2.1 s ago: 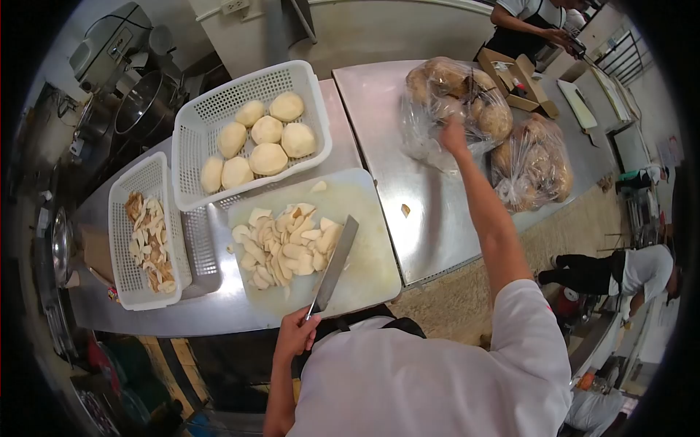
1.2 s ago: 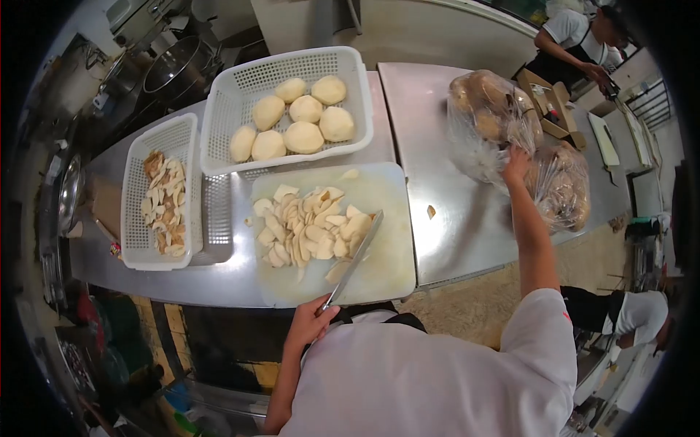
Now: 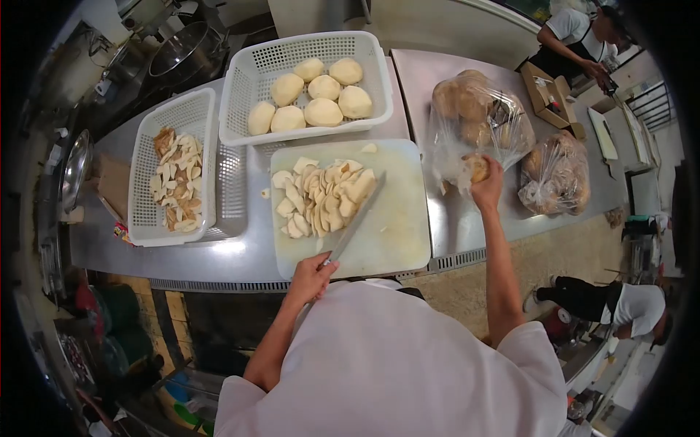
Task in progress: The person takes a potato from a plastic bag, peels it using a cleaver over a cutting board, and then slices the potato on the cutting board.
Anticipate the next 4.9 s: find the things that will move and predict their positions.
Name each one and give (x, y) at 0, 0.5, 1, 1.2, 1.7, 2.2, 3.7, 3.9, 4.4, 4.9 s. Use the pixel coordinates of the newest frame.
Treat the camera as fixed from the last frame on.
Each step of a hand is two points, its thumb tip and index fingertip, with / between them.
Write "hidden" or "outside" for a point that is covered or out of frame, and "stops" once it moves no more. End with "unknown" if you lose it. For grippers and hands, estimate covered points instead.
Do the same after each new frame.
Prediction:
steel cleaver: (357, 219) (378, 226) (359, 215) (375, 247) (403, 221) (391, 202) (384, 238) (396, 206) (387, 203) (376, 257)
potato: (475, 169) (491, 179) (395, 227) (393, 226) (393, 230) (387, 232) (389, 229) (386, 234) (390, 235) (398, 230)
left hand: (339, 265)/(338, 257) (348, 264)/(349, 258) (330, 261)/(330, 251) (327, 288)/(329, 270) (369, 257)/(365, 246) (366, 237)/(364, 237) (352, 275)/(348, 266) (364, 241)/(368, 231) (357, 231)/(347, 252) (333, 294)/(336, 279)
right hand: (472, 173)/(482, 154) (482, 195)/(514, 169) (383, 247)/(414, 207) (380, 253)/(408, 211) (376, 248)/(402, 212) (374, 256)/(407, 214) (373, 255)/(395, 219) (373, 255)/(402, 217) (381, 261)/(403, 215) (391, 253)/(407, 220)

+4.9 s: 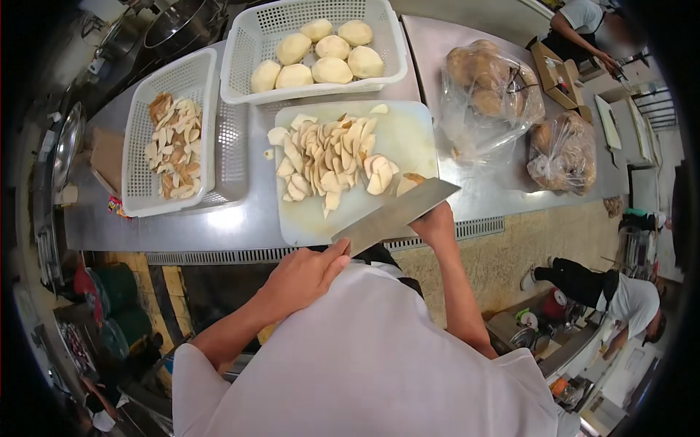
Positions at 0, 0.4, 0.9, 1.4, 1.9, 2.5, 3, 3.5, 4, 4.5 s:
steel cleaver: (394, 216) (416, 176) (398, 184) (405, 185) (413, 180) (397, 192) (390, 186) (389, 218) (395, 204) (408, 178)
potato: (411, 192) (413, 201) (413, 199) (412, 205) stops
left hand: (348, 256)/(349, 241) (378, 213)/(379, 213) (362, 216)/(347, 243) (366, 222)/(365, 221) (375, 215)/(373, 218) (352, 224)/(340, 249) (357, 213)/(349, 237) (335, 257)/(335, 251) (355, 235)/(355, 240) (379, 207)/(370, 231)
right hand: (403, 216)/(420, 182) (406, 220)/(429, 184) (408, 221)/(430, 182) (413, 223)/(425, 189) (416, 222)/(424, 193) (415, 224)/(422, 191) (417, 224)/(424, 192) (419, 224)/(431, 192) (423, 222)/(431, 193) (434, 202)/(432, 190)

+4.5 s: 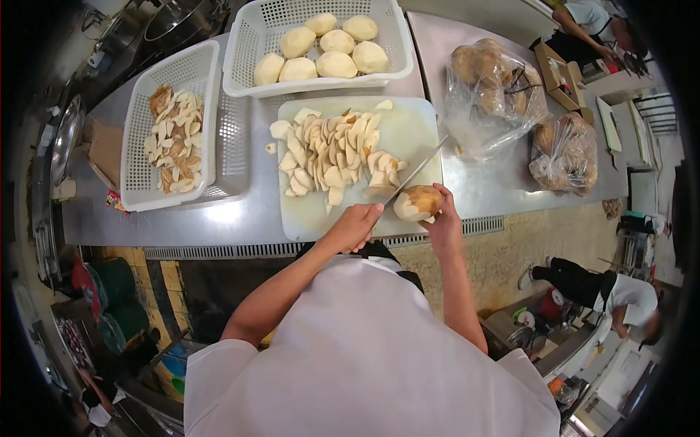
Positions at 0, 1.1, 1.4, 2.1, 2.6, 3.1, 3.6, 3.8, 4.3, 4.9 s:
steel cleaver: (413, 175) (411, 205) (417, 187) (425, 180) (414, 217) (404, 210) (405, 176) (383, 168) (404, 221) (412, 197)
left hand: (383, 203)/(374, 228) (374, 238)/(367, 241) (385, 214)/(374, 233) (391, 214)/(387, 223) (371, 261)/(367, 247) (359, 251)/(357, 253) (370, 200)/(358, 222) (350, 199)/(341, 225) (357, 257)/(355, 244) (373, 226)/(368, 232)
right hand: (439, 199)/(437, 187) (441, 197)/(433, 191) (442, 191)/(433, 187) (440, 198)/(431, 191) (439, 201)/(430, 194) (439, 200)/(431, 193) (433, 207)/(432, 202) (427, 209)/(440, 193) (402, 228)/(422, 191) (408, 223)/(428, 189)

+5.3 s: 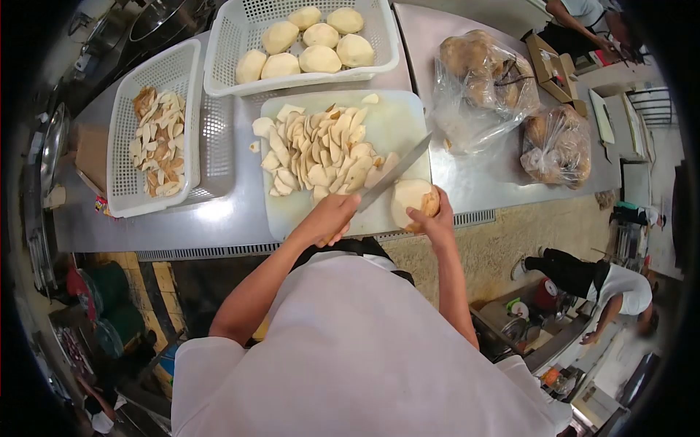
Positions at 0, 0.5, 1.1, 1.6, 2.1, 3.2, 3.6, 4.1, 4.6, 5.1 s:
steel cleaver: (394, 174) (410, 195) (405, 167) (398, 174) (385, 213) (384, 194) (396, 214) (404, 201) (367, 171) (368, 172)
potato: (415, 205) (409, 192) (412, 195) (423, 199) (405, 189) (409, 197) (405, 195) (411, 201) (403, 182) (407, 183)
left hand: (359, 196)/(353, 220) (369, 231)/(366, 221) (372, 191)/(365, 217) (367, 192)/(357, 217) (334, 257)/(332, 249) (346, 228)/(340, 253) (348, 252)/(343, 249) (365, 229)/(351, 237) (334, 203)/(329, 225) (338, 209)/(333, 230)
right hand: (410, 210)/(430, 187) (408, 212)/(427, 183) (409, 214)/(428, 181) (416, 215)/(435, 185) (417, 209)/(421, 182) (421, 216)/(426, 185) (424, 213)/(430, 186) (419, 216)/(432, 189) (401, 202)/(421, 171) (400, 192)/(421, 165)

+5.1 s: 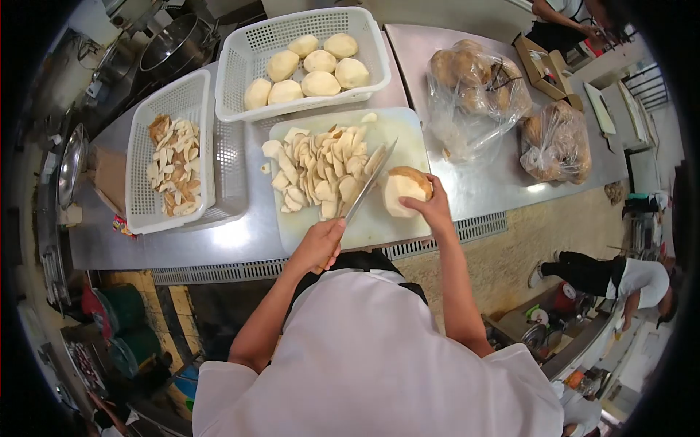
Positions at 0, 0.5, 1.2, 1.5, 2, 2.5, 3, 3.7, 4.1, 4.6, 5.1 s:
steel cleaver: (369, 182) (394, 203) (398, 211) (403, 189) (394, 188) (412, 195) (399, 185) (390, 187) (395, 219) (410, 204) (403, 219)
potato: (407, 191) (406, 206) (404, 205) (405, 206) (400, 209) (399, 206) (402, 210) (412, 203) (406, 199) (405, 198) (404, 208)
left hand: (343, 218)/(340, 240) (353, 243)/(353, 233) (367, 251)/(367, 239) (374, 227)/(377, 220) (366, 222)/(368, 229) (380, 233)/(378, 219) (365, 218)/(369, 229) (359, 219)/(356, 237) (349, 262)/(345, 244) (370, 243)/(366, 233) (361, 254)/(358, 246)
right hand: (401, 200)/(419, 174) (400, 216)/(413, 192) (401, 219)/(414, 189) (405, 221)/(418, 187) (394, 228)/(410, 187) (392, 226)/(400, 206) (397, 228)/(410, 196) (407, 220)/(423, 193) (406, 214)/(414, 199) (405, 225)/(418, 202) (413, 230)/(417, 204)

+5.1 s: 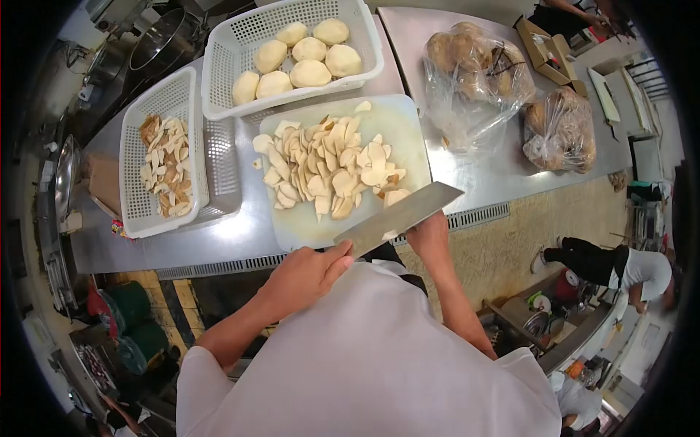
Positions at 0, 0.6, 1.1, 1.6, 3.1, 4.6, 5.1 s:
steel cleaver: (397, 219) (410, 191) (417, 180) (416, 176) (395, 205) (416, 186) (411, 183)
potato: (400, 202) (408, 211) (411, 213) (415, 214) (415, 216) (413, 225) (414, 228)
left hand: (353, 258)/(351, 247) (368, 224)/(369, 236) (381, 220)/(386, 216) (387, 211)/(383, 229) (364, 236)/(357, 262) (379, 221)/(371, 243) (380, 210)/(374, 233)
right hand: (410, 225)/(414, 198) (414, 227)/(424, 199) (414, 225)/(422, 203) (424, 227)/(428, 203) (428, 219)/(431, 203) (429, 233)/(430, 207) (427, 236)/(429, 211)

